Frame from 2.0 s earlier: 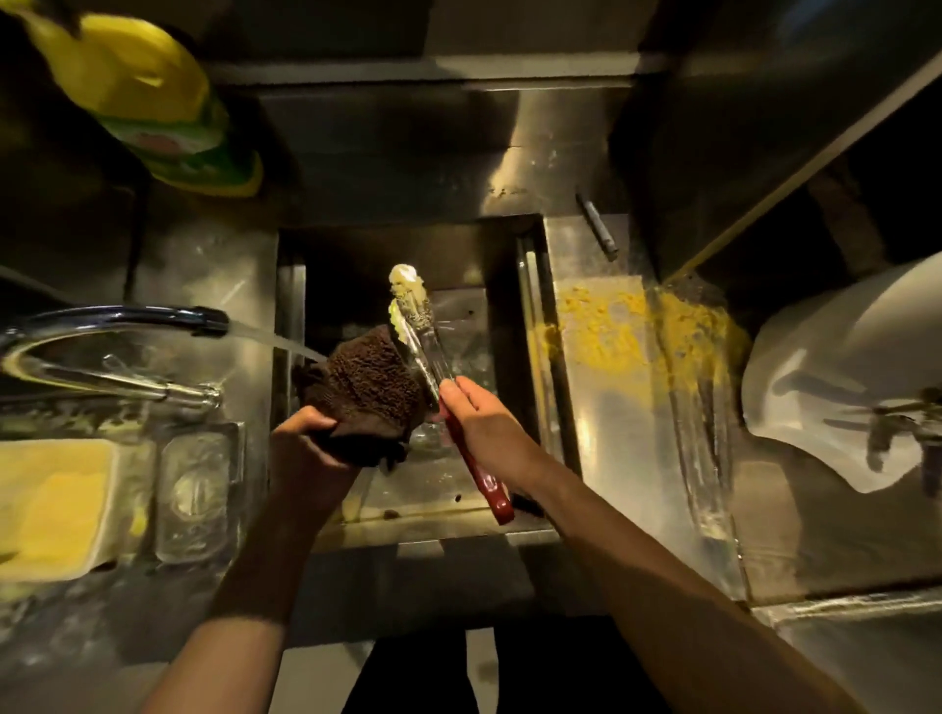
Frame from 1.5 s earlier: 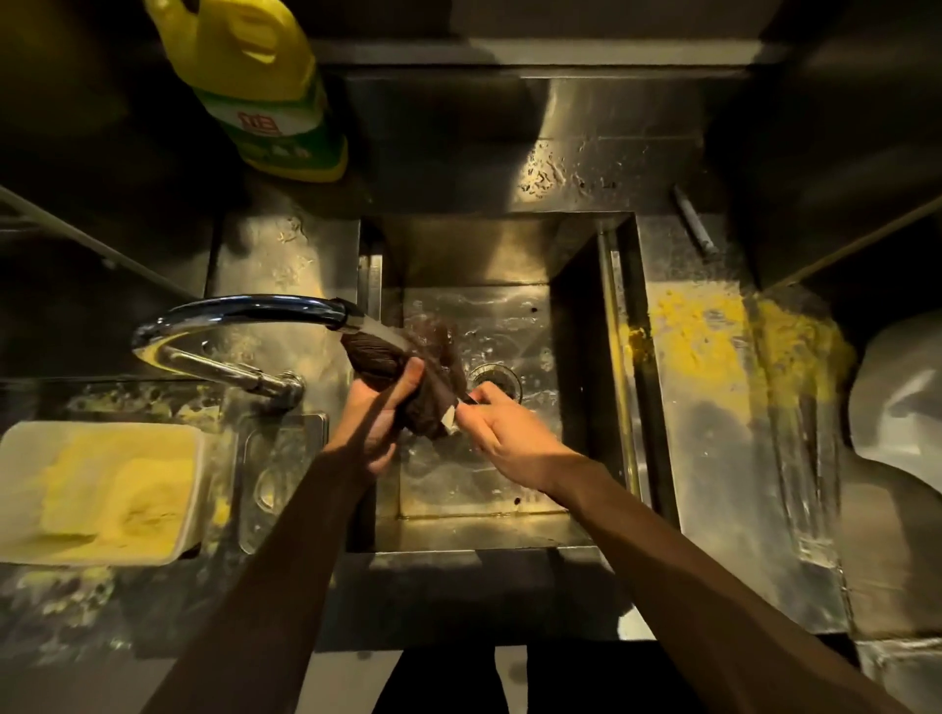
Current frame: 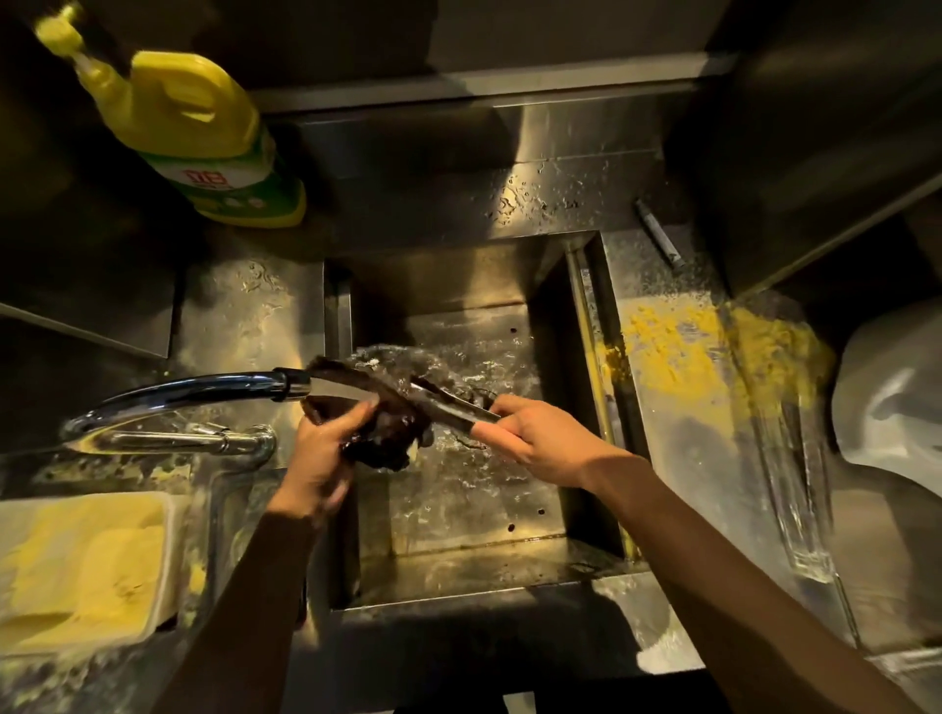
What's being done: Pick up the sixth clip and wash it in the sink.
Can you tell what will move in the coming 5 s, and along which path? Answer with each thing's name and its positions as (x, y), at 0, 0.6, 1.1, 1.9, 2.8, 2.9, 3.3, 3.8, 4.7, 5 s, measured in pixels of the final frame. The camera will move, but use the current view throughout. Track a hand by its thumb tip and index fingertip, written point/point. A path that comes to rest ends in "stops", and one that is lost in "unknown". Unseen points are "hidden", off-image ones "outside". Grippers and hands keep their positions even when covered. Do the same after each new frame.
red-handled metal tongs: (464, 414) (443, 412) (428, 411) (462, 406) (479, 419) (478, 420) (461, 423) (488, 419) (534, 390) (590, 387)
dark brown cloth: (375, 412) (395, 418) (392, 403) (398, 405) (396, 422) (393, 431) (406, 434) (391, 419) (431, 442) (495, 450)
left hand: (384, 411)/(372, 390) (388, 416)/(403, 403) (395, 367)/(396, 360) (403, 385)/(398, 381) (399, 419)/(403, 411) (416, 418)/(413, 406) (413, 420)/(416, 407) (399, 416)/(395, 398) (441, 427)/(436, 429) (503, 439)/(515, 420)
right hand: (473, 427)/(507, 466) (458, 423)/(473, 481) (441, 425)/(457, 483) (487, 408)/(501, 447) (487, 428)/(511, 461) (480, 430)/(501, 471) (465, 438)/(494, 479) (502, 439)/(514, 464) (546, 422)/(573, 445) (620, 419)/(619, 418)

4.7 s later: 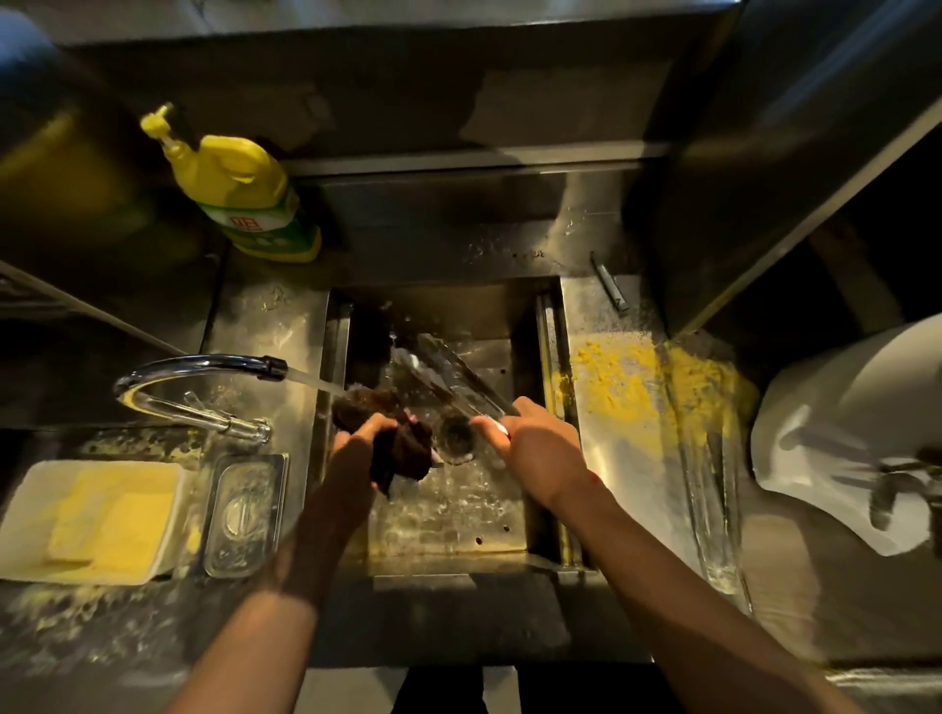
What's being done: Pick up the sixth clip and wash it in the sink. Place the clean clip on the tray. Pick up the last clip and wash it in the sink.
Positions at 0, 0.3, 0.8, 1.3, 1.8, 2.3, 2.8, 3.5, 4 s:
red-handled metal tongs: (478, 400) (509, 394) (871, 486) hidden hidden outside outside outside outside
dark brown cloth: (387, 434) (423, 434) (725, 459) outside outside outside outside outside (681, 470)
left hand: (394, 421)/(395, 426) (430, 427)/(441, 412) (733, 462)/(761, 446) outside outside outside outside outside (712, 470)/(705, 455)
right hand: (477, 422)/(505, 447) (511, 412)/(532, 422) (914, 561)/(881, 613) unknown

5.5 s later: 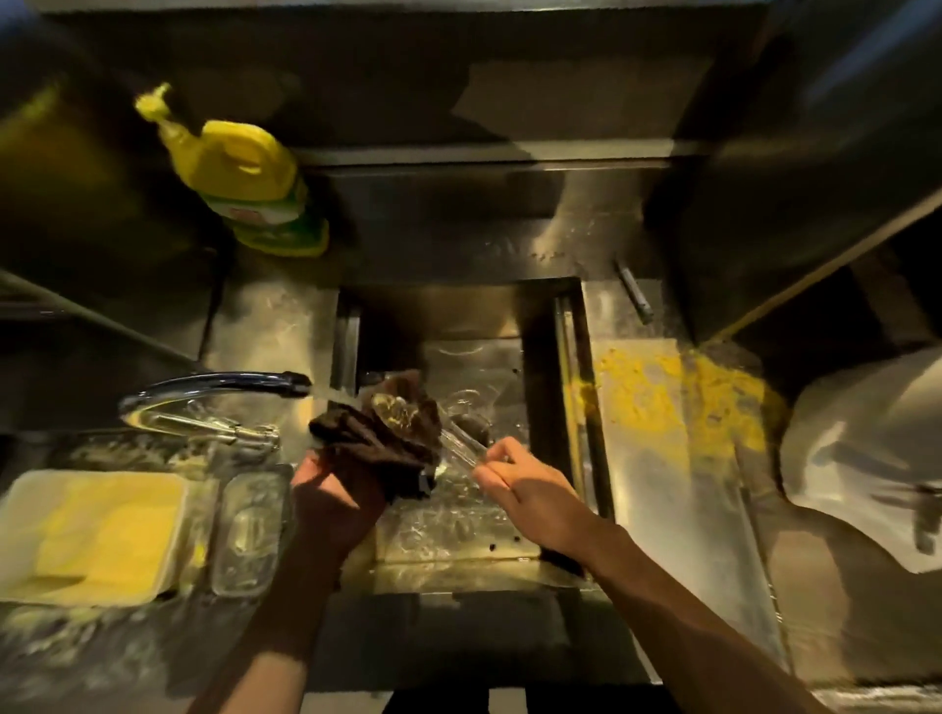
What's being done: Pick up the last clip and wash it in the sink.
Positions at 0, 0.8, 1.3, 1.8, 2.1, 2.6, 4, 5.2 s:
clear plastic tongs: (464, 449) (443, 438) (436, 445) (437, 431) (424, 435) (417, 438) (433, 446) (603, 406)
dark brown cloth: (383, 439) (376, 426) (377, 426) (385, 416) (390, 401) (383, 401) (383, 435) (510, 452)
left hand: (379, 433)/(402, 419) (391, 389)/(385, 401) (368, 379)/(370, 394) (365, 414)/(376, 404) (384, 397)/(397, 392) (392, 396)/(391, 400) (388, 400)/(385, 409) (534, 455)/(518, 416)
right hand: (475, 471)/(476, 486) (441, 449)/(458, 478) (437, 458)/(462, 485) (447, 453)/(457, 482) (434, 451)/(455, 489) (430, 446)/(458, 485) (451, 451)/(477, 491) (596, 450)/(603, 464)

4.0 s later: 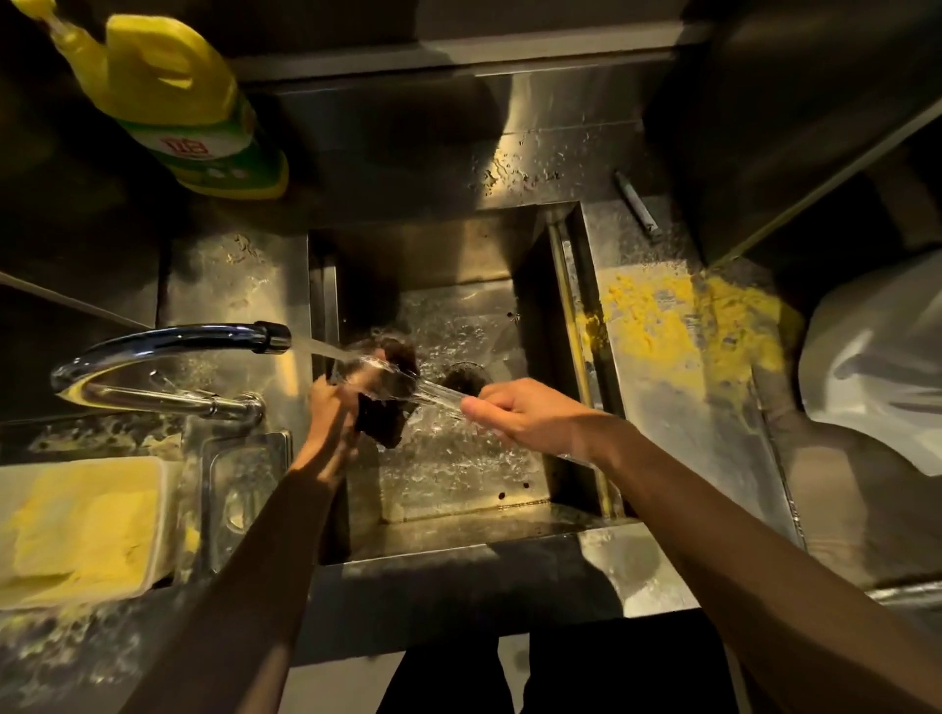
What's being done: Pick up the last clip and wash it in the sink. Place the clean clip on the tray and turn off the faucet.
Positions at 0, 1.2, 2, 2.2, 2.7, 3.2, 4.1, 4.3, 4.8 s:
clear plastic tongs: (442, 396) (658, 334) hidden hidden hidden hidden outside outside hidden
dark brown cloth: (383, 390) (535, 392) outside outside hidden outside outside outside outside
left hand: (384, 350)/(381, 362) (564, 393)/(539, 351) outside outside unknown
right hand: (463, 400)/(494, 440) (633, 381)/(636, 396) unknown

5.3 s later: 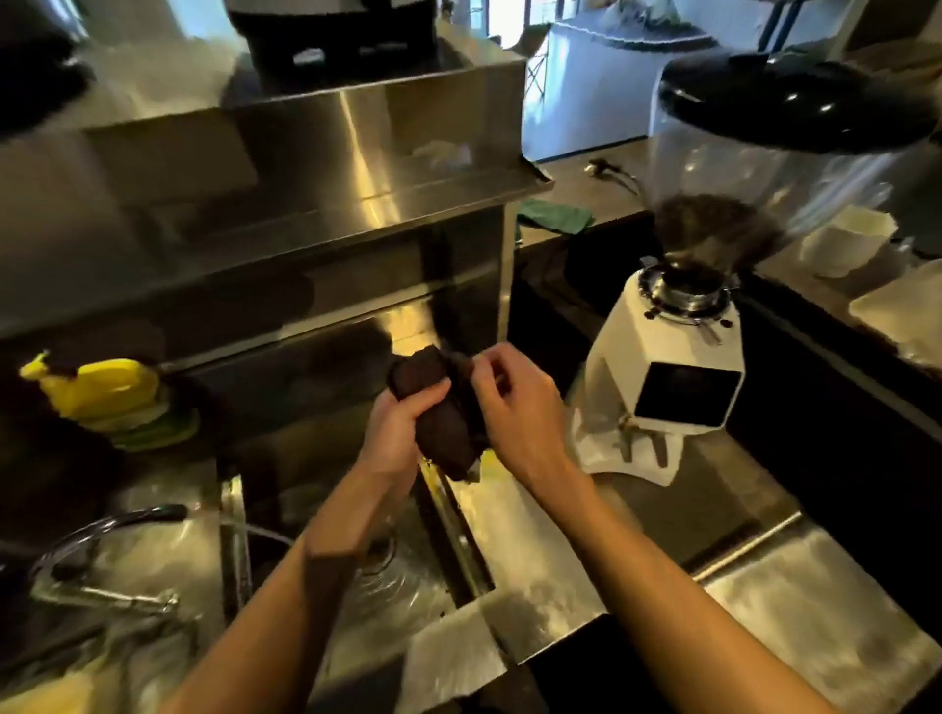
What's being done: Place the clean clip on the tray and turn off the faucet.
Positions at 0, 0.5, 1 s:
dark brown cloth: (442, 409) (243, 551) (197, 601)
left hand: (451, 386)/(453, 368) (238, 544)/(251, 529) (136, 634)/(124, 633)
right hand: (478, 357)/(473, 374) (235, 568)/(246, 511) (190, 593)/(191, 574)

